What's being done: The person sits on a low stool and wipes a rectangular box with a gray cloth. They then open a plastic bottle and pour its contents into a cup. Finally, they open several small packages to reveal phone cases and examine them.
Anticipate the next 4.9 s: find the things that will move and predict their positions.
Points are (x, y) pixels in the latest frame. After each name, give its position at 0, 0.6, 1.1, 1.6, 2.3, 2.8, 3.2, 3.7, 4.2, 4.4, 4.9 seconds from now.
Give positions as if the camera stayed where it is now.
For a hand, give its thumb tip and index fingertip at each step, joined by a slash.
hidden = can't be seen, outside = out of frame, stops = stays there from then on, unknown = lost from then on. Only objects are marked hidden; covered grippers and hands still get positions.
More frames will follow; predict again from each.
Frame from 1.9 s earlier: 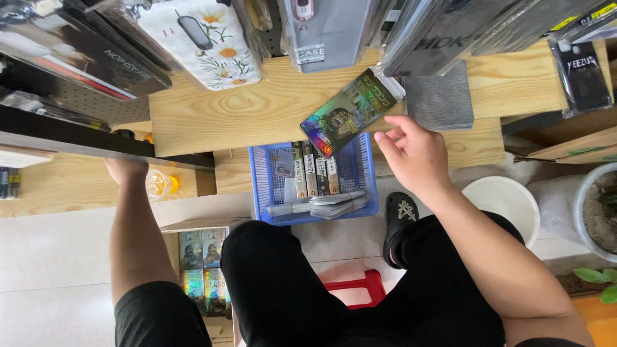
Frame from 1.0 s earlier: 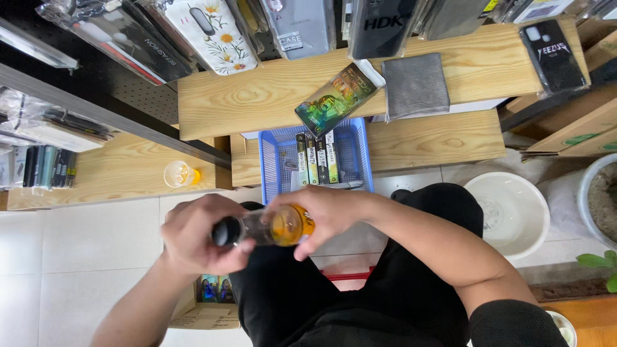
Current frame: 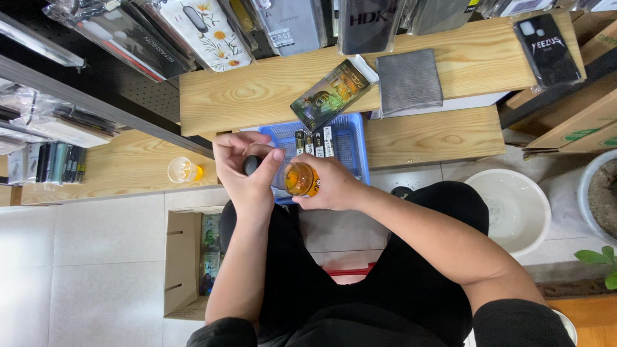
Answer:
plastic bottle with orange label: (291, 176) (293, 179) (301, 158) (273, 178) (150, 198) (171, 203) (169, 200) (163, 201) (161, 202) (158, 202) (135, 179)
black bottle cap: (253, 166) (249, 168) (270, 174) hidden hidden hidden hidden hidden hidden hidden hidden
left hand: (280, 148)/(240, 149) (267, 157)/(264, 143) (278, 179)/(274, 167) (290, 191)/(274, 165) (161, 202)/(145, 203) (182, 204)/(165, 209) (181, 204)/(158, 205) (178, 206)/(154, 205) (176, 207)/(151, 202) (174, 206)/(147, 196) (155, 182)/(150, 164)
right hand: (297, 200)/(290, 167) (296, 202)/(290, 170) (286, 193)/(290, 157) (275, 204)/(272, 149) (344, 191)/(336, 174) (349, 178)/(343, 166) (346, 185)/(340, 171) (345, 189)/(338, 173) (345, 194)/(336, 176) stops

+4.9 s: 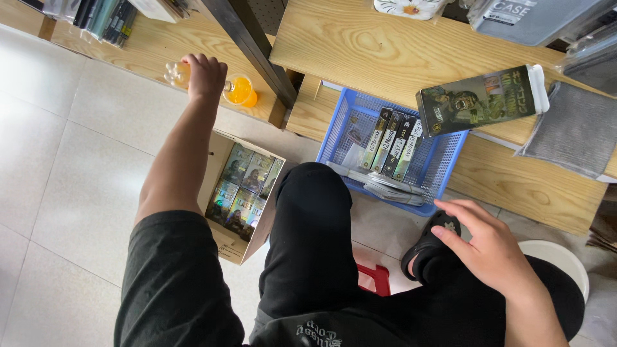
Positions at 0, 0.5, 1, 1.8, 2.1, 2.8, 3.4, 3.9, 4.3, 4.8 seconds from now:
plastic bottle with orange label: (190, 77) (197, 74) (192, 79) (203, 111) (210, 124) (398, 214) (441, 235) (451, 237) (435, 242) (421, 245)
black bottle cap: hidden hidden hidden hidden hidden hidden (433, 215) (430, 189) (418, 184) (401, 183)
left hand: (210, 90)/(212, 67) (219, 80)/(220, 67) (212, 96)/(219, 71) (206, 114)/(199, 100) (226, 129)/(202, 114) (387, 212)/(377, 172) (391, 204)/(427, 172) (397, 172)/(396, 152) (373, 160)/(394, 154) (385, 168)/(392, 153)
right hand: (437, 233)/(436, 204) (439, 235)/(438, 207) (440, 234)/(438, 207) (436, 237)/(434, 208) (436, 239)/(433, 209) (359, 227)/(390, 156) (408, 238)/(442, 195) (410, 238)/(450, 194) (402, 257)/(417, 203) (393, 255)/(406, 203)

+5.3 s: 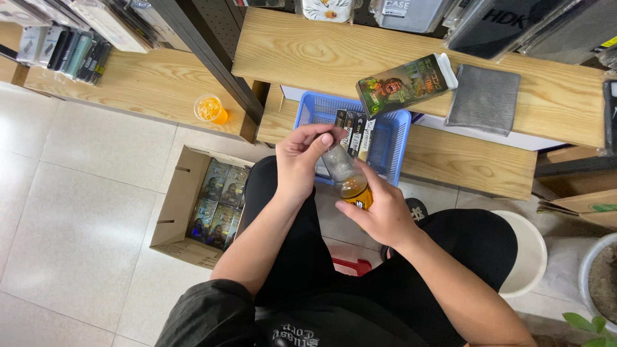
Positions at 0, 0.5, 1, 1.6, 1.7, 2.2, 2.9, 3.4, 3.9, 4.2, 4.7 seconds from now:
plastic bottle with orange label: (350, 179) (205, 150) (185, 75) (229, 61) (231, 59) (229, 53) stops
black bottle cap: (328, 138) (145, 119) (158, 78) (218, 53) (219, 49) (220, 43) stops
green holographic gorilla box: (406, 85) (406, 85) (406, 85) (406, 85) (406, 85) (406, 85) (406, 85) (420, 85) (391, 122) (383, 127) (343, 105)
stack of white sleeves: hidden hidden hidden hidden hidden hidden hidden hidden hidden (416, 147) (435, 121)
left hand: (331, 136)/(331, 124) (137, 110)/(142, 111) (170, 73)/(159, 75) (204, 64)/(211, 64) (206, 61)/(212, 63) (204, 83)/(204, 87) (319, 193)/(313, 175) (392, 122)/(399, 72) (356, 144)/(387, 113) (355, 127)/(407, 125) (307, 139)/(332, 86)
right hand: (340, 204)/(356, 162) (368, 191)/(361, 164) (400, 191)/(415, 209) (367, 188)/(364, 193) (366, 191)/(363, 194) (373, 199)/(370, 195) (444, 213)/(453, 209) (391, 146)/(390, 147) (421, 123)/(420, 111) (430, 112)/(402, 110) (467, 111)/(467, 110)

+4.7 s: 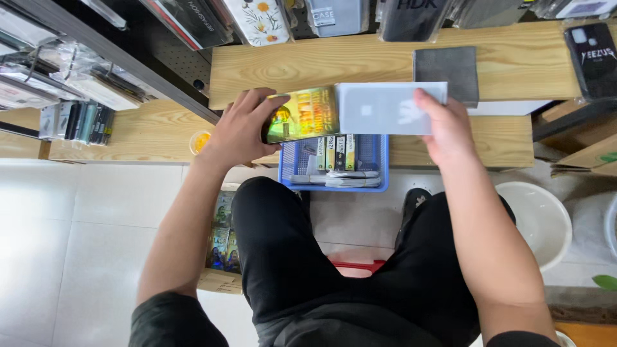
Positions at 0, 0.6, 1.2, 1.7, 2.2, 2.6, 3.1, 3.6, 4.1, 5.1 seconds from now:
green holographic gorilla box: (301, 114) (295, 71) (293, 75) stops
stack of white sleeves: (391, 108) (388, 108) (351, 74) (355, 61) (355, 70) (352, 66) (354, 74) (354, 72) (356, 76) (348, 69)
left hand: (276, 151)/(285, 99) (317, 99)/(284, 79) (352, 90)/(348, 75) (350, 80)/(346, 58) (349, 84)/(347, 63) (346, 81)/(342, 69) (346, 78)/(336, 67) (358, 85)/(339, 65) (327, 90)/(314, 66) (290, 102)/(335, 102)
right hand: (416, 92)/(420, 90) (416, 94)/(418, 96) (349, 83)/(359, 63) (358, 74)/(366, 58) (350, 82)/(365, 66) (353, 88)/(364, 79) (358, 78)/(372, 86) (360, 80)/(372, 80) (359, 83)/(380, 74) (327, 175)/(332, 186)

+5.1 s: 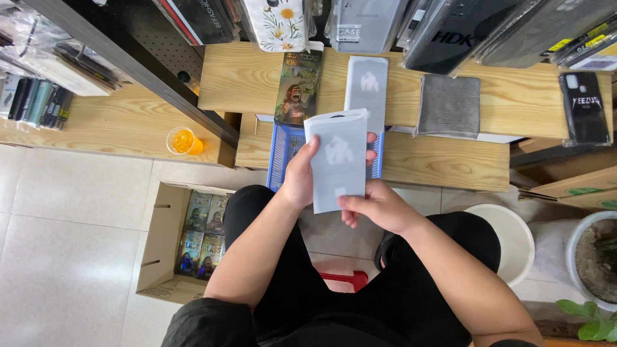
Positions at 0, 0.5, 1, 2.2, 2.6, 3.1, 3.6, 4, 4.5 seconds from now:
single white sleeve: (338, 162) (349, 163) (353, 184) (377, 225) (364, 208) (352, 221) (353, 221) (350, 205) (339, 193)
black glass screen protector: (338, 154) (352, 138) (362, 151) (429, 159) (421, 171) (389, 196) (377, 198) (368, 180) (351, 164)
left hand: (318, 128)/(364, 131) (327, 133)/(380, 141) (356, 157)/(376, 162) (377, 195)/(391, 202) (367, 173)/(384, 179) (361, 169)/(388, 186) (354, 172)/(406, 204) (347, 157)/(390, 172) (323, 137)/(366, 142)
right hand: (338, 202)/(342, 213) (345, 189)/(344, 193) (390, 166)/(381, 146) (482, 125)/(448, 105) (483, 129)/(436, 116) (435, 147)/(386, 137) (420, 156)/(378, 136) (398, 174)/(394, 122) (354, 218)/(337, 170)

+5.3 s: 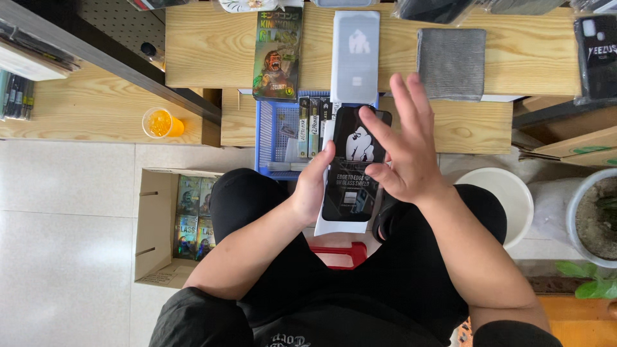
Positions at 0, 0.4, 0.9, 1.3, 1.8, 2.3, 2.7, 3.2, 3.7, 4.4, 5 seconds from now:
single white sleeve: (339, 193) (328, 180) (320, 180) (334, 194) (319, 177) (336, 196) (341, 200) (341, 194) (337, 190) (306, 167) (283, 156)
black glass screen protector: (356, 164) (334, 148) (328, 145) (355, 170) (328, 144) (352, 165) (363, 179) (354, 165) (353, 162) (308, 127) (282, 118)
left hand: (331, 137)/(373, 142) (302, 115)/(353, 118) (294, 112)/(354, 119) (336, 140)/(379, 153) (293, 108)/(349, 121) (328, 126)/(376, 137) (345, 154)/(389, 173) (327, 145)/(376, 152) (332, 132)/(369, 139) (277, 109)/(329, 103) (237, 102)/(293, 79)
right hand: (367, 175)/(361, 110) (328, 233)/(307, 179) (329, 243)/(301, 199) (387, 174)/(361, 121) (323, 254)/(295, 213) (347, 213)/(323, 168) (384, 182)/(365, 124) (393, 162)/(392, 99) (390, 166)/(387, 96) (353, 200)/(338, 139) (353, 218)/(329, 167)

